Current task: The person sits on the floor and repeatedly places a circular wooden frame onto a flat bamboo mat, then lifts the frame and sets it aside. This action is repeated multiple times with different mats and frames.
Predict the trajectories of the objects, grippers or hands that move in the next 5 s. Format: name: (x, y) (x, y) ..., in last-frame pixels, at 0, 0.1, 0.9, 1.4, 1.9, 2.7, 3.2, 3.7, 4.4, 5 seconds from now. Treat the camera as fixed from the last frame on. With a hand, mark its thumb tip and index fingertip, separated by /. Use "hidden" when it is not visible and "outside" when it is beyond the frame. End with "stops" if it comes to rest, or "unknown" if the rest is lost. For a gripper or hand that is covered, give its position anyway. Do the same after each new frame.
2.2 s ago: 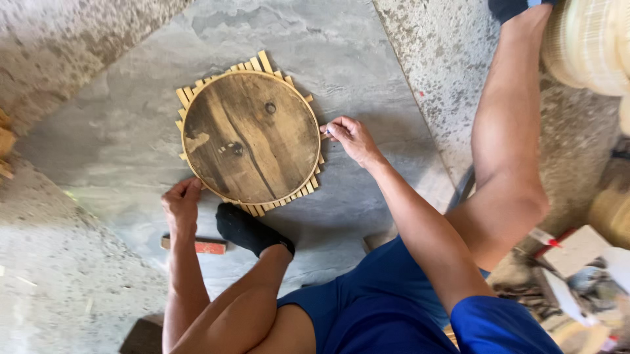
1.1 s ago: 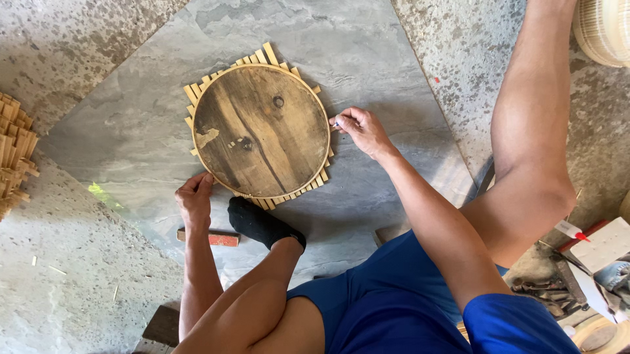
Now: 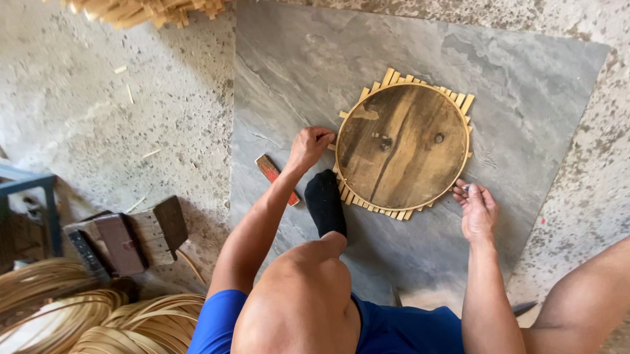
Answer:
round wooden frame with bamboo rim: (402, 147) (402, 147) (400, 142) (400, 135) (399, 133) (396, 140) (399, 140) (394, 140) (397, 135) (394, 134)
small blue and white pen: (466, 188) (468, 187) (467, 186) (461, 179) (456, 176) (464, 181) hidden hidden hidden (461, 128)
left hand: (331, 135)/(330, 134) (332, 135)/(331, 133) (330, 130)/(330, 129) (338, 126)/(335, 124) (336, 125)/(332, 123) (394, 159)/(403, 120) (397, 154)/(406, 125) (394, 153)/(406, 122) (394, 168)/(406, 117) (390, 168)/(402, 116)
right hand: (473, 186)/(468, 186) (475, 186)/(470, 186) (475, 185)/(469, 186) (470, 178)/(463, 178) (467, 176)/(459, 175) (471, 180)/(465, 179) (347, 95)/(349, 91) (364, 80)/(363, 79) (417, 65)/(416, 64) (464, 129)/(465, 129)

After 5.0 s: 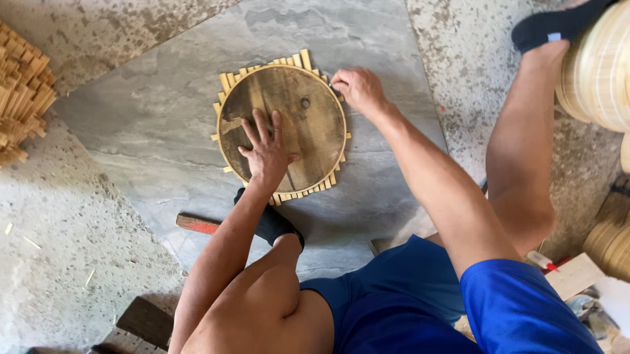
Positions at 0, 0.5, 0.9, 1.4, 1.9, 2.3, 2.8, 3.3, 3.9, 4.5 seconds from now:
round wooden frame with bamboo rim: (282, 129) (286, 130) (279, 128) (283, 136) (286, 135) (289, 144) (285, 124) (287, 129) (269, 147) (270, 147)
small blue and white pen: (332, 85) (356, 128) (332, 159) (302, 196) (304, 195) (310, 201) (327, 91) (337, 135) (348, 181) hidden
left hand: (301, 158)/(276, 111) (303, 161)/(280, 113) (299, 161)/(270, 113) (301, 164)/(277, 118) (303, 163)/(279, 116) (303, 169)/(279, 121) (301, 152)/(277, 107) (305, 162)/(277, 116) (292, 173)/(263, 130) (293, 174)/(262, 127)
right hand: (334, 84)/(336, 83) (353, 130)/(355, 127) (346, 171)/(342, 168) (304, 207)/(303, 202) (308, 203)/(307, 200) (314, 211)/(310, 205) (329, 92)/(327, 85) (310, 191)/(305, 188) (354, 174)/(349, 178) (345, 183)/(347, 178)

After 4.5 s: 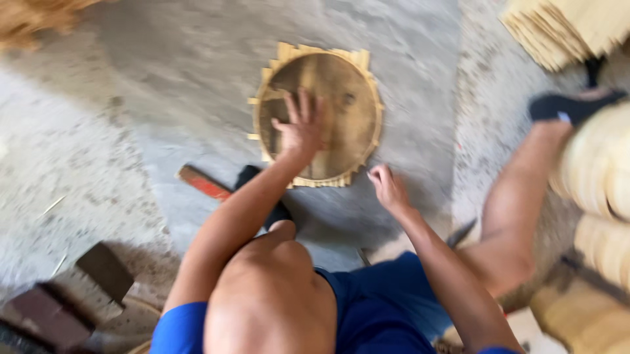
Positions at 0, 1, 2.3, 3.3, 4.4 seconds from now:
round wooden frame with bamboo rim: (318, 117) (298, 119) (333, 109) (337, 112) (296, 122)
small blue and white pen: hidden hidden hidden (339, 179) (366, 141)
left hand: (328, 149)/(319, 95) (318, 136)/(323, 96) (332, 148)/(330, 95) (327, 148)/(326, 95) (236, 108)/(231, 105)
right hand: (370, 174)/(373, 170) (260, 158)/(256, 150) (269, 174)/(271, 171) (344, 187)/(338, 182) (372, 144)/(367, 143)

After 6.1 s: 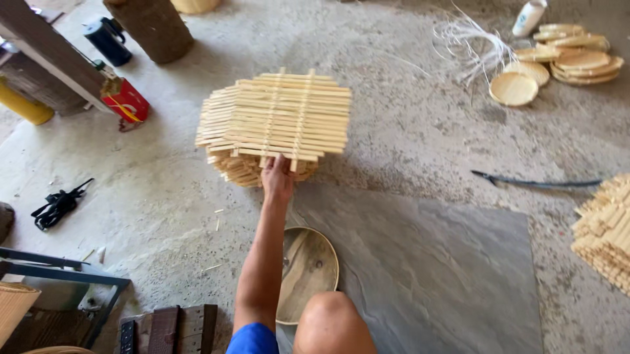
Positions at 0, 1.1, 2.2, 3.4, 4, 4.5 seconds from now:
bamboo slat mat: (276, 117) (230, 94) stops
bamboo slat mat: (612, 218) (612, 218) outside (374, 254) (383, 230) (381, 252)
small blue and white pen: hidden (459, 336) (494, 336) hidden hidden hidden
left hand: (282, 156)/(281, 150) (288, 142)/(287, 158) outside (319, 238)/(315, 231) (335, 214)/(335, 191) (338, 240)/(340, 239)
right hand: (469, 334)/(459, 336) (468, 334)/(460, 334) (499, 336)/(495, 332) (455, 288)/(441, 285) (461, 261)/(447, 259) (466, 276)/(451, 274)

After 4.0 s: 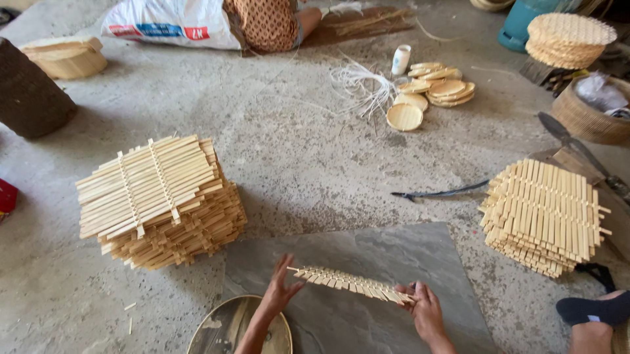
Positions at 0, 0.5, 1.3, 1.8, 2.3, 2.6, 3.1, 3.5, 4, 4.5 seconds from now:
round wooden frame with bamboo rim: (237, 331) (237, 331) (237, 331) (237, 331) (237, 331) (237, 331) (248, 347) (279, 316) (356, 302) (361, 293)
bamboo slat mat: (352, 284) (356, 304) (366, 295) (368, 294) (364, 298) stops
small blue and white pen: hidden hidden (422, 313) (422, 315) (439, 336) (451, 351) outside (426, 346) (409, 331) (408, 312)
left hand: (300, 280)/(293, 257) (311, 305)/(312, 302) (319, 305)/(317, 297) (320, 305)/(322, 299) outside outside outside (226, 353)/(230, 348) (302, 324)/(301, 317) (306, 329)/(302, 325)
right hand: (420, 282)/(408, 284) (428, 294)/(416, 296) (428, 308)/(424, 313) (426, 311)/(421, 315) (458, 340)/(459, 338) (447, 343)/(446, 340) (437, 342)/(435, 348) (423, 349)/(418, 350) (413, 326)/(405, 323) (412, 309)/(405, 311)

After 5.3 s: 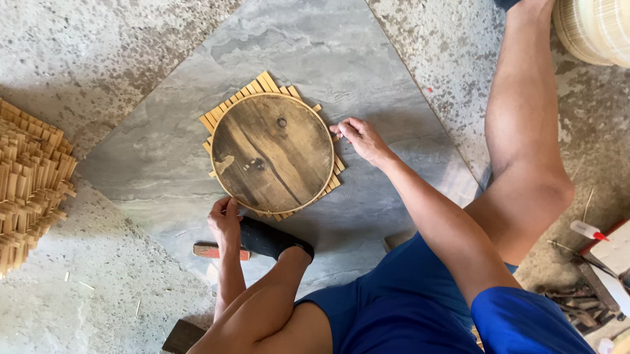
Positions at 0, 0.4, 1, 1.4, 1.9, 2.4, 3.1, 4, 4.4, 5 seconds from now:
round wooden frame with bamboo rim: (272, 153) (271, 151) (274, 152) (288, 151) (297, 140) (296, 140) (298, 137) (295, 137) (296, 135) (272, 153)
small blue and white pen: (339, 135) (339, 129) (342, 133) (351, 130) (363, 126) (363, 128) (366, 127) (363, 127) (363, 127) (343, 138)
right hand: (341, 125)/(335, 130) (341, 126)/(336, 131) (342, 126)/(337, 132) (355, 126)/(350, 132) (362, 116)/(359, 121) (361, 120)/(359, 125) (363, 118)/(361, 123) (361, 119)/(359, 124) (361, 118)/(359, 122) (343, 130)/(340, 135)

